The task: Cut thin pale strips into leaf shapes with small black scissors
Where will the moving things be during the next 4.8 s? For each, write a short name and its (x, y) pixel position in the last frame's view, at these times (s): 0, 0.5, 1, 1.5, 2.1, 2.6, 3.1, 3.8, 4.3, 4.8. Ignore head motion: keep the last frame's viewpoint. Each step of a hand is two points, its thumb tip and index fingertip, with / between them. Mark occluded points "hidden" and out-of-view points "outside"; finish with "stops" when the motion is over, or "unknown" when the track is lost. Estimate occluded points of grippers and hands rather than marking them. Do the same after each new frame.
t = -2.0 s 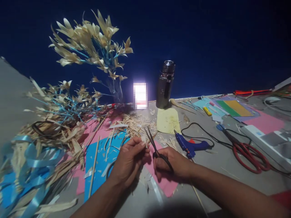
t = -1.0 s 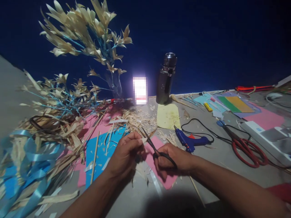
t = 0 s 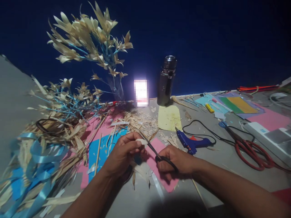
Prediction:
small black scissors: (157, 154) (157, 156) (169, 135) (168, 137) (169, 136) (180, 121) (190, 110) (184, 126) (183, 125) (180, 125)
small pale leaf-shaped piece: (142, 142) (142, 141) (153, 149) (157, 154) (158, 153) hidden hidden hidden hidden hidden
left hand: (144, 142)/(140, 146) (144, 142)/(139, 143) (155, 149)/(151, 152) (161, 155)/(155, 158) (160, 154)/(157, 157) (151, 106)/(152, 108) (155, 109)/(152, 110) (122, 129)/(120, 135) (118, 134)/(117, 140) (129, 128)/(130, 130)
right hand: (155, 170)/(164, 177) (155, 174)/(165, 180) (156, 154)/(158, 146) (156, 158)/(160, 150) (157, 156)/(160, 150) (168, 130)/(171, 131) (178, 121)/(181, 123) (176, 129)/(178, 132) (175, 129)/(176, 132) (172, 130)/(175, 134)

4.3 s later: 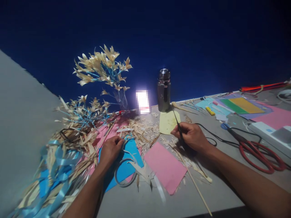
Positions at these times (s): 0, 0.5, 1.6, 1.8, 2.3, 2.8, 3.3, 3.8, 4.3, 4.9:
small black scissors: (179, 128) (177, 128) (174, 131) (174, 131) (175, 132) (175, 133) (174, 137) (166, 149) (170, 141) (172, 139)
thin pale husk strip: (139, 169) (139, 169) (139, 169) (139, 169) (139, 169) (138, 159) (164, 155) (163, 153) (164, 153) (165, 151)
left hand: (123, 140)/(123, 145) (133, 134)/(134, 136) (111, 117)/(111, 117) unknown
right hand: (172, 132)/(174, 135) (169, 134)/(173, 137) (171, 137)/(172, 140) (170, 137)/(172, 141) (171, 138)/(172, 140) (168, 140)/(171, 141) (165, 152)/(165, 145) (170, 152)/(168, 151) (167, 149)/(166, 145) (169, 148)/(168, 144)

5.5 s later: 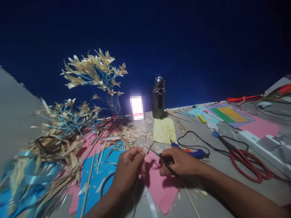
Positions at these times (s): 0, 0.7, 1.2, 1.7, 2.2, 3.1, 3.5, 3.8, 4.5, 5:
small black scissors: (161, 157) (160, 161) (160, 164) (166, 150) (161, 182) (156, 164) (156, 163) (159, 159) (158, 170) (158, 168)
thin pale husk strip: (145, 150) (139, 152) (140, 152) (158, 162) (155, 158) (142, 152) (141, 150) (145, 158) (141, 157) (141, 159)
left hand: (148, 151)/(147, 162) (140, 144)/(142, 146) (144, 146)/(141, 151) (159, 162)/(155, 168) (158, 158)/(154, 167) (148, 153)/(143, 157) (146, 153)/(142, 158) (148, 158)/(144, 158) (143, 157)/(139, 158) (143, 159)/(141, 161)
right hand: (161, 175)/(169, 169) (157, 177)/(166, 174) (161, 174)/(166, 172) (160, 162)/(160, 156) (161, 169)/(160, 172) (153, 181)/(157, 187) (154, 179)/(160, 186) (158, 171)/(159, 183) (158, 188)/(166, 194) (157, 186)/(165, 188)

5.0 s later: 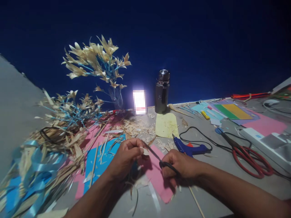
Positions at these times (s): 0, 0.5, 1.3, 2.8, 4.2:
small black scissors: (161, 160) (173, 142) (158, 160) (164, 165) (164, 159)
thin pale husk strip: (145, 151) (158, 152) (147, 148) (146, 154) (146, 147)
left hand: (147, 152)/(144, 153) (164, 158)/(159, 157) (152, 150)/(145, 151) (146, 158)/(146, 155) (147, 145)/(142, 150)
right hand: (160, 177)/(167, 179) (159, 159)/(162, 153) (157, 178)/(161, 185) (166, 181)/(174, 186) (163, 176)/(177, 179)

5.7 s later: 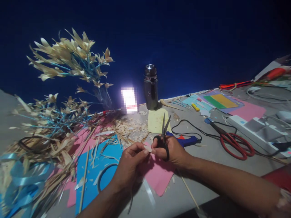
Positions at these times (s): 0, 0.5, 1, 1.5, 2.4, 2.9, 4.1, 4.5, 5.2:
small black scissors: (163, 136) (152, 157) (152, 157) (152, 156) (151, 155) (152, 152) (161, 138) (164, 129) (161, 137)
thin pale husk strip: (149, 150) (138, 149) (138, 149) (138, 148) (139, 146) (139, 146) (152, 156) (148, 148) (153, 156)
left hand: (151, 151)/(146, 152) (143, 150)/(137, 153) (141, 152)/(136, 154) (142, 150)/(136, 152) (141, 149)/(135, 150) (143, 149)/(137, 150) (154, 155)/(149, 161) (148, 153)/(146, 154) (153, 154)/(149, 158)
right hand: (149, 154)/(154, 149) (149, 173)/(159, 176) (150, 173)/(161, 177) (149, 170)/(159, 175) (149, 171)/(160, 175) (148, 164)/(155, 167) (152, 158)/(155, 150) (155, 143)/(156, 143) (152, 155)/(155, 147)

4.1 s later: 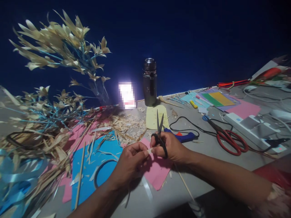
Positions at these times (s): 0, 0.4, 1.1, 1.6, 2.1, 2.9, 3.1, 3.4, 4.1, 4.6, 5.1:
small black scissors: (159, 134) (162, 125) (160, 132) (162, 132) (160, 133) (160, 130) (158, 135) (161, 127) (160, 133) (161, 125) (162, 124)
thin pale husk strip: (150, 152) (146, 144) (151, 152) (153, 154) (151, 153) (151, 151) (152, 154) (151, 150) (150, 150) (145, 139) (148, 136)
left hand: (152, 151)/(147, 156) (146, 149)/(144, 149) (151, 149)/(147, 153) (153, 154)/(149, 156) (154, 153)/(149, 157) (152, 150)/(147, 157) (155, 154)/(150, 159) (151, 150)/(147, 157) (152, 150)/(147, 156) (146, 141)/(143, 146) (147, 139)/(146, 142)
right hand: (150, 154)/(153, 145) (153, 138)/(154, 139) (150, 150)/(153, 142) (154, 155)/(154, 148) (150, 155)/(152, 147) (153, 149)/(152, 146) (150, 156)/(152, 149) (154, 147)/(153, 145) (149, 154)/(151, 147) (150, 140)/(152, 136) (153, 137)/(155, 133)

